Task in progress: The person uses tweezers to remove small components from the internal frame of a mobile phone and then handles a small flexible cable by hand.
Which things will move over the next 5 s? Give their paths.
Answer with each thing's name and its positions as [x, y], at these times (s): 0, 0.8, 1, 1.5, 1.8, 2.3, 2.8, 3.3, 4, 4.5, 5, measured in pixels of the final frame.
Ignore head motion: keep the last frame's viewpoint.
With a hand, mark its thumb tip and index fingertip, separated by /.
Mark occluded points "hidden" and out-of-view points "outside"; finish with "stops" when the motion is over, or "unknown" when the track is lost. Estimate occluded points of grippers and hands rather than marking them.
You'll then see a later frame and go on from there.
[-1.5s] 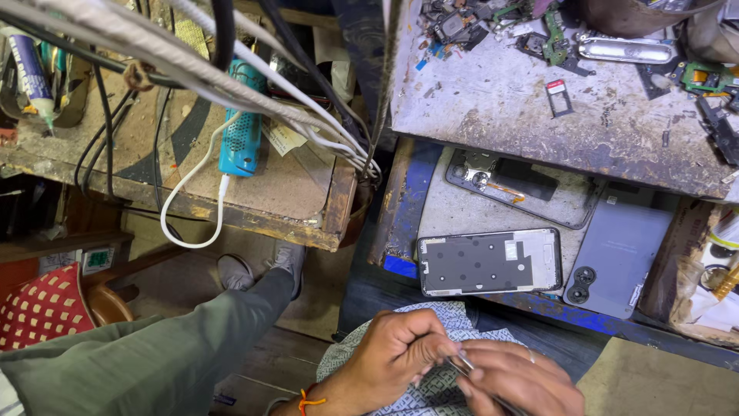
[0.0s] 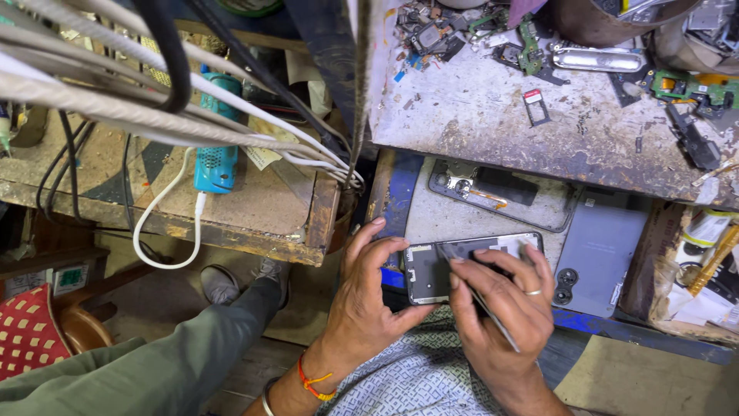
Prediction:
phone body with black and silver inner plate: [473, 267] [472, 269] [472, 269] [471, 268] [470, 269] [471, 270] [501, 271] [488, 321] [513, 372] [519, 377] [509, 365]
metal tweezers: [483, 304] [554, 298] [529, 311] [548, 305] [573, 306] [578, 337] [665, 398] [660, 377] [619, 390] [607, 385] [670, 383]
left hand: [431, 305]/[395, 240] [435, 312]/[413, 236] [433, 312]/[425, 243] [434, 315]/[426, 244] [433, 317]/[426, 245] [432, 312]/[423, 245] [499, 320]/[502, 244] [522, 351]/[506, 265] [530, 341]/[539, 299] [538, 350]/[548, 304] [525, 343]/[530, 303]
right hand: [451, 279]/[455, 265] [527, 267]/[534, 255] [497, 275]/[501, 261] [523, 276]/[527, 262] [538, 275]/[546, 260] [551, 301]/[559, 286] [621, 363]/[627, 355] [619, 354]/[635, 336] [554, 351]/[577, 332] [546, 344]/[563, 329] [606, 333]/[619, 322]

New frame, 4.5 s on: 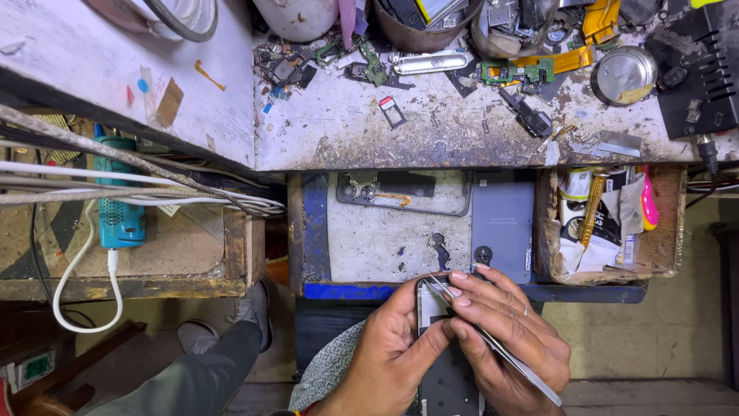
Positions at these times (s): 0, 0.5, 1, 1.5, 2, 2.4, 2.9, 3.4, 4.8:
phone body with black and silver inner plate: [448, 356] [441, 346] [449, 350] [394, 331] [433, 337] [466, 342] [465, 307] [463, 307] [440, 319]
metal tweezers: [494, 342] [547, 328] [547, 340] outside [688, 222] [642, 227] stops
black phone mid-frame: [403, 192] [403, 192] [403, 192] [403, 192] [403, 192] [403, 192] [403, 178] [397, 197] [411, 99]
left hand: [451, 326]/[456, 282] [442, 323]/[445, 285] [448, 328]/[453, 288] [396, 308]/[392, 261] [452, 378]/[473, 298] [448, 372]/[482, 296] [412, 221]/[422, 194] [413, 256]/[421, 230] [449, 64]/[453, 59]
right hand: [452, 319]/[461, 302] [502, 296]/[509, 283] [503, 294]/[509, 284] [676, 292]/[709, 266] [685, 239]/[729, 217] [485, 358]/[473, 321] [525, 312]/[515, 293] [525, 314]/[515, 295] [496, 320]/[488, 304]

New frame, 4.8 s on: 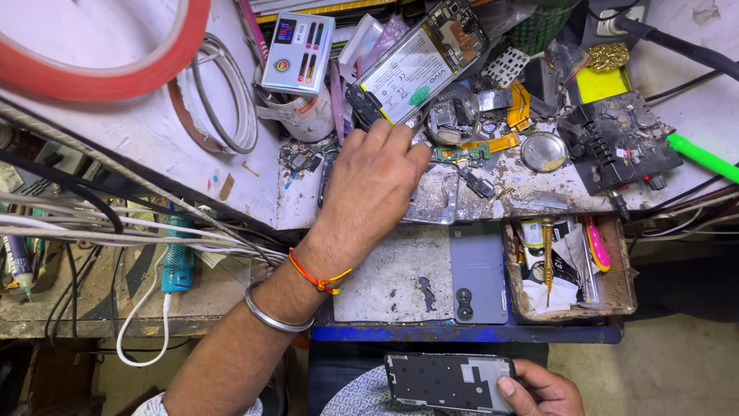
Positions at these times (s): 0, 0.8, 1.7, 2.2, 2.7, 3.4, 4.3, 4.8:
phone body with black and silver inner plate: [449, 382] [452, 375] [373, 326] [347, 331] [353, 295] [338, 289] stops
black phone mid-frame: [390, 188] [386, 191] [386, 191] [386, 191] [386, 191] [389, 187] [481, 265] [428, 301]
small orange flex cable: [394, 258] [394, 258] [394, 258] [394, 258] [394, 258] hidden hidden [436, 307]
left hand: [410, 167]/[413, 163] [330, 252]/[332, 258] [323, 333]/[372, 270] [311, 312]/[382, 282] [371, 321]/[377, 302] [372, 318]/[383, 323] [365, 299]/[382, 280] [389, 315]/[411, 305]
right hand: [503, 381]/[494, 365] [512, 378]/[499, 359] [465, 374]/[451, 342] [435, 389]/[421, 371] [440, 315]/[451, 296] [407, 214]/[407, 209] [494, 301]/[485, 303] [454, 305]/[430, 300]

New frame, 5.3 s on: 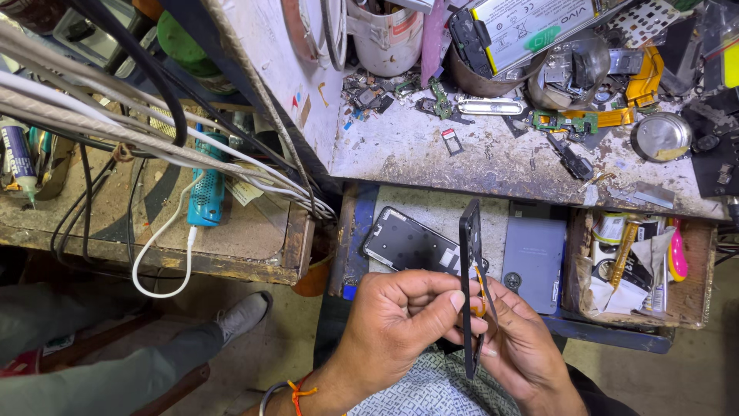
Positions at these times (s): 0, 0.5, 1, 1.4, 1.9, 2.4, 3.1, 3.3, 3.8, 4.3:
black phone mid-frame: [472, 287] [476, 286] [485, 277] [475, 270] [444, 278] [431, 290] [445, 319] [469, 323] [481, 329] [467, 327]
small orange flex cable: [480, 298] [482, 299] [469, 278] [451, 274] [451, 276] [450, 277] [457, 292] [460, 296] [465, 306] hidden
left hand: [455, 298]/[472, 290] [455, 299]/[470, 294] [443, 281]/[460, 272] [433, 271]/[449, 263] [433, 270]/[442, 266] [428, 275]/[440, 267] [440, 295]/[444, 286] [444, 300]/[448, 293] stops
right hand: [493, 294]/[466, 283] [499, 292]/[476, 284] [533, 293]/[512, 291] [531, 303]/[520, 294] [493, 332]/[495, 318] [444, 346]/[455, 340] [469, 372]/[469, 353] [479, 316]/[483, 296] [474, 325]/[482, 301] [475, 310]/[481, 301]

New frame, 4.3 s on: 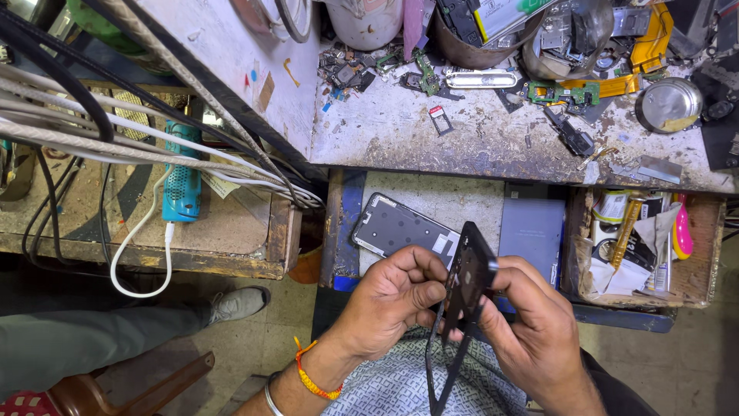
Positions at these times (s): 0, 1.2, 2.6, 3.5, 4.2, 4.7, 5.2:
black phone mid-frame: [460, 314] [416, 288] [432, 231] [433, 248] stops
small orange flex cable: hidden [436, 288] [514, 311] [477, 321] [398, 324] [420, 333] [469, 330]
left hand: [440, 285]/[444, 277] [438, 287]/[446, 269] [404, 231]/[415, 206] [469, 312]/[472, 299] [391, 318]/[398, 313] [421, 335]/[430, 328] [467, 328]/[475, 322]
right hand: [467, 297]/[473, 287] [467, 312]/[474, 299] [539, 304]/[534, 294] [491, 314]/[493, 305] outside [715, 188]/outside [713, 207]/[727, 176]

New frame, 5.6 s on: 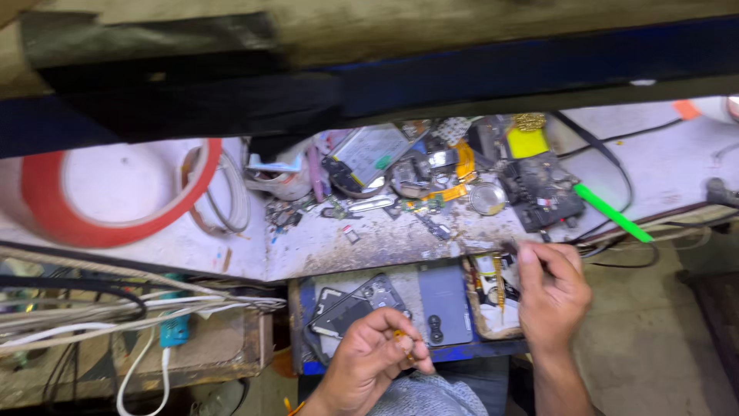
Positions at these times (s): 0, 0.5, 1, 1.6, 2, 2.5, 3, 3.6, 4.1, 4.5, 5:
small orange flex cable: [401, 339] [394, 335] [388, 330] [388, 334] [388, 332] [391, 333] [395, 333] stops
thin metal blade: [465, 269] [427, 332] [404, 324] [403, 330] [405, 329] [406, 332] [410, 333] stops
left hand: [402, 341]/[409, 337] [393, 331]/[405, 333] [384, 330]/[397, 325] [386, 333]/[397, 329] [386, 333]/[395, 329] [386, 333]/[398, 329] [390, 332]/[402, 330] [397, 333]/[409, 334] stops
right hand: [522, 252]/[519, 245] [440, 340]/[437, 322] [420, 332]/[421, 313] [419, 338]/[418, 320] [420, 338]/[419, 321] [421, 341]/[419, 324] [425, 339]/[422, 325] [434, 337]/[436, 320] [431, 337]/[432, 321] stops

